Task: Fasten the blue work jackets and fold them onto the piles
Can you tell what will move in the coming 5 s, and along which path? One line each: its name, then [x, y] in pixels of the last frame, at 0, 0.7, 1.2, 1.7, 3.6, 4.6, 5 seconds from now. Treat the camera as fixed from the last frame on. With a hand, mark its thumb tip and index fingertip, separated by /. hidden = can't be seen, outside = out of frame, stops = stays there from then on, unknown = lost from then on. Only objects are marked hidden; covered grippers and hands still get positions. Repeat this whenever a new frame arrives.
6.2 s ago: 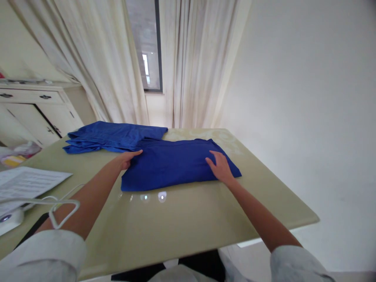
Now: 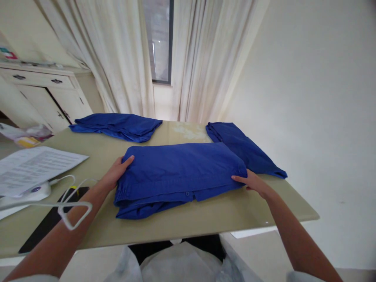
blue work jacket with yellow stripes: [181, 174] [202, 167] [193, 177] [188, 186] [182, 175] [184, 174] [182, 183]
left hand: [136, 155]/[128, 154] [233, 264]/[241, 239] [164, 155]/[156, 143] [126, 155]/[129, 169] [138, 124]/[139, 123] [174, 200]/[183, 183] [167, 239]/[184, 222]
right hand: [232, 176]/[235, 172] [188, 111]/[180, 103] [209, 162]/[209, 152] [224, 210]/[212, 210] [191, 150]/[192, 141] [269, 144]/[274, 142] [195, 141]/[197, 140]

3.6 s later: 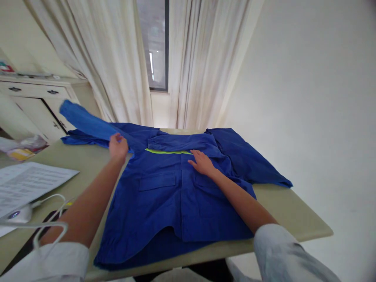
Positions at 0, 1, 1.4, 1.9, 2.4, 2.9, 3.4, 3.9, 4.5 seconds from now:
blue work jacket with yellow stripes: [179, 188] [182, 187] [179, 197] [179, 191] [181, 198] [182, 179] [184, 182] stops
left hand: [132, 135]/[133, 133] [170, 220]/[180, 199] [163, 267]/[181, 247] [165, 259]/[180, 241] [174, 181]/[175, 175] [176, 164]/[176, 157] [178, 187]/[182, 179] stops
right hand: [189, 160]/[190, 150] [271, 152]/[276, 149] [193, 149]/[195, 149] [185, 136]/[183, 129] [186, 191]/[183, 188] [184, 174]/[183, 168] [187, 199]/[186, 193] [186, 211]/[191, 204] [189, 201]/[193, 202]

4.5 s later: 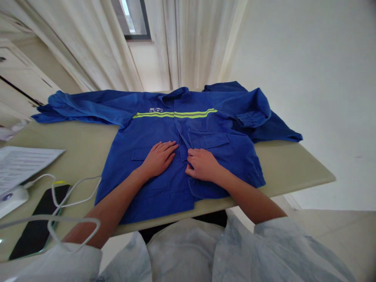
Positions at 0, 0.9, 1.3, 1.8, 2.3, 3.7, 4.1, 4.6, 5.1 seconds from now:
left hand: [174, 154]/[179, 146] [180, 160]/[185, 153] [181, 160]/[187, 153] [183, 159]/[185, 161] [181, 160]/[189, 159] [182, 157]/[186, 154] [181, 155]/[184, 155] stops
right hand: [188, 166]/[192, 166] [185, 161]/[186, 162] [186, 163]/[186, 161] [186, 162]/[187, 162] [185, 161]/[187, 163] [185, 159]/[187, 158] [185, 158]/[184, 157] [185, 159]/[184, 160] [185, 157]/[181, 150]

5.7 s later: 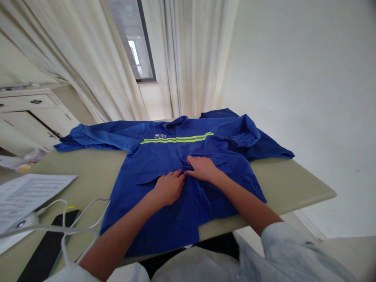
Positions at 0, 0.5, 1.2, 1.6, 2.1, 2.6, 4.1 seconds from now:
left hand: [183, 181]/[186, 176] [181, 165]/[182, 161] [180, 166]/[183, 161] [181, 166]/[182, 166] [181, 167]/[184, 166] [180, 168]/[184, 167] [179, 164]/[182, 164]
right hand: [186, 170]/[190, 167] [185, 161]/[184, 162] stops

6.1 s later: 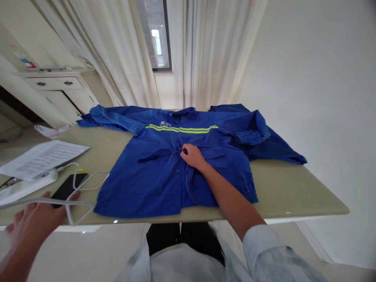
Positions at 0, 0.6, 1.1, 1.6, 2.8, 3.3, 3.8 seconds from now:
black smartphone: hidden hidden [40, 173] [50, 167] [54, 195] [63, 185] [61, 188]

